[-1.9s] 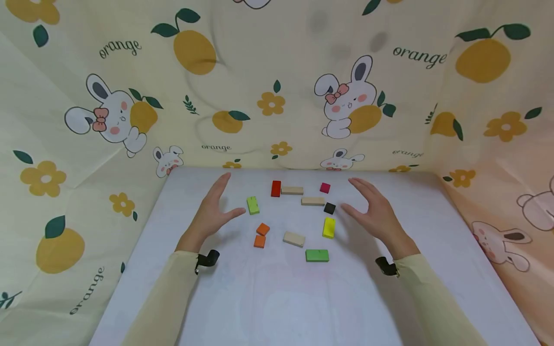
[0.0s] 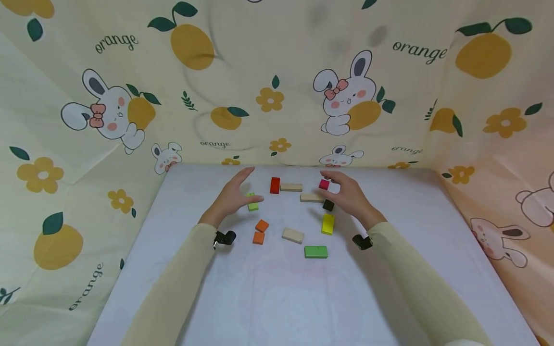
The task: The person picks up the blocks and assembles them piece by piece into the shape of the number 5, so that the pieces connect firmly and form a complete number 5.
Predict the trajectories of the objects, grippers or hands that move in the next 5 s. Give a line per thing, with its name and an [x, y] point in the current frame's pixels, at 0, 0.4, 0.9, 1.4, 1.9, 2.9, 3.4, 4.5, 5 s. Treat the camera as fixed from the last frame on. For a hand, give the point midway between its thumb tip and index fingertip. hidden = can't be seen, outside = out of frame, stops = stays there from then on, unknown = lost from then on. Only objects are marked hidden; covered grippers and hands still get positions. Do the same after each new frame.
left hand: [265, 182] [267, 181] [271, 182] [275, 180] [278, 181] [282, 183] stops
right hand: [325, 182] [320, 181] [315, 180] [309, 180] [307, 181] [303, 184] stops

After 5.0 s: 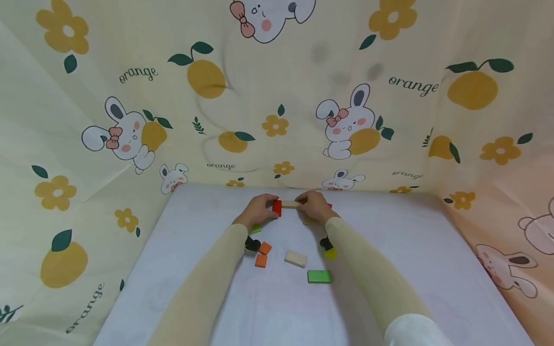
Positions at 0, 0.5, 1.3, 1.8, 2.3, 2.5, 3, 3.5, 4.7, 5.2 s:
small pink cube: hidden hidden hidden hidden [326, 208] [326, 208] [326, 208] [326, 206] [317, 202] [312, 202]
left hand: [284, 206] [284, 206] [293, 213] stops
right hand: [301, 204] [301, 203] [302, 203] [305, 199] [322, 193] [325, 194] [329, 201] [330, 206] [321, 202] [316, 202]

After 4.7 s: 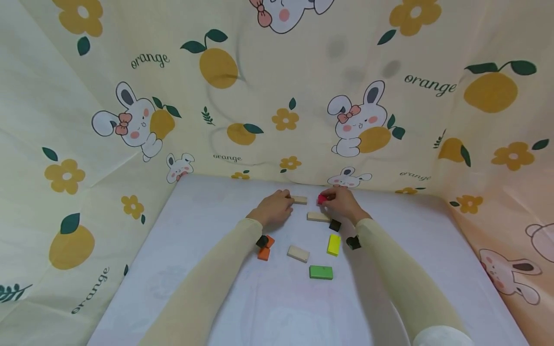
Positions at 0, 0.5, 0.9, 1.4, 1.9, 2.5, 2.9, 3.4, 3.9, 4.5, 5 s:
small pink cube: [322, 199] [318, 199] [315, 199] stops
left hand: [298, 206] [298, 206] [298, 206] [298, 206] [298, 206] [298, 206] [298, 206] [300, 203] [298, 197] [276, 205] [266, 214]
right hand: [327, 199] [321, 199] [319, 199] [316, 201] [315, 201] [315, 201] [314, 201] [315, 201] [320, 199] [327, 202] [315, 199]

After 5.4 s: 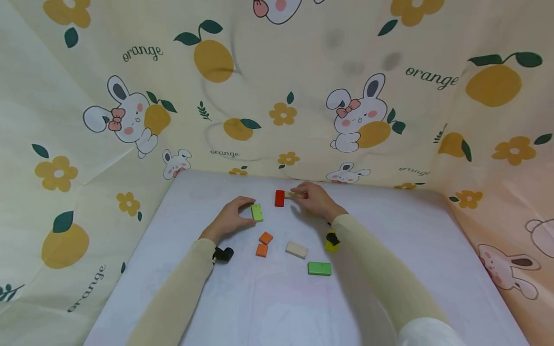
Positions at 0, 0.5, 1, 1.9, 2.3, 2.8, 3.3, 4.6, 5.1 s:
light green block: [257, 212] [256, 212] [257, 212] [266, 210] [274, 213] [276, 212] stops
left hand: [261, 211] [261, 212] [262, 213] [272, 209] [279, 211] stops

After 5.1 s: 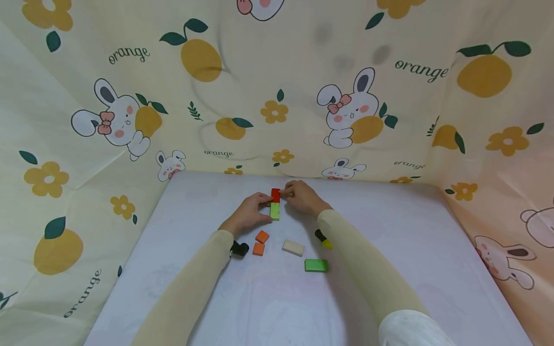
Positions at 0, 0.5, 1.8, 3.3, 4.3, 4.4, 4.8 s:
right hand: [289, 195] [289, 195] [293, 192] [317, 205] stops

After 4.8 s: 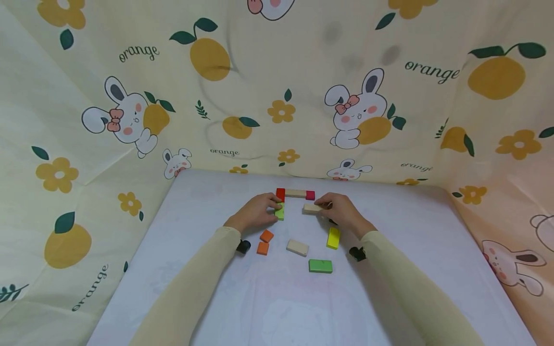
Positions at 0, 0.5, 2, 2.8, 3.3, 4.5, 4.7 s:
long plain wooden block: [314, 209] [309, 209] [295, 215] stops
right hand: [323, 208] [318, 209] [302, 215] stops

